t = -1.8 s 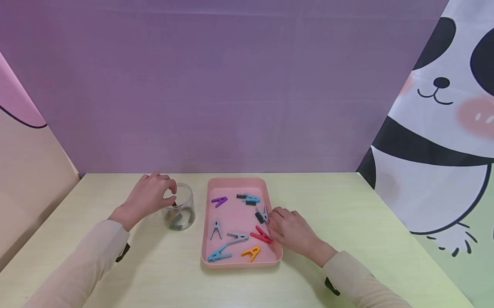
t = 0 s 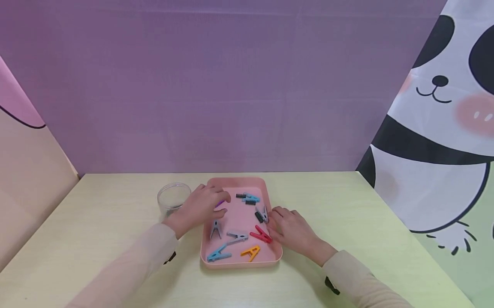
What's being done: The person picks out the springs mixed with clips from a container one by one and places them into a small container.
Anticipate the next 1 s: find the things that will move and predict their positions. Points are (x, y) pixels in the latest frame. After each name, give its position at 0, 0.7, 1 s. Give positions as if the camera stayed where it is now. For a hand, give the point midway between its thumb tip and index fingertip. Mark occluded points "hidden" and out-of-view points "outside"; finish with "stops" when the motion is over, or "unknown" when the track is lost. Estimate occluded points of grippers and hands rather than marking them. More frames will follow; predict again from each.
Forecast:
left hand: (238, 206) (256, 212) unknown

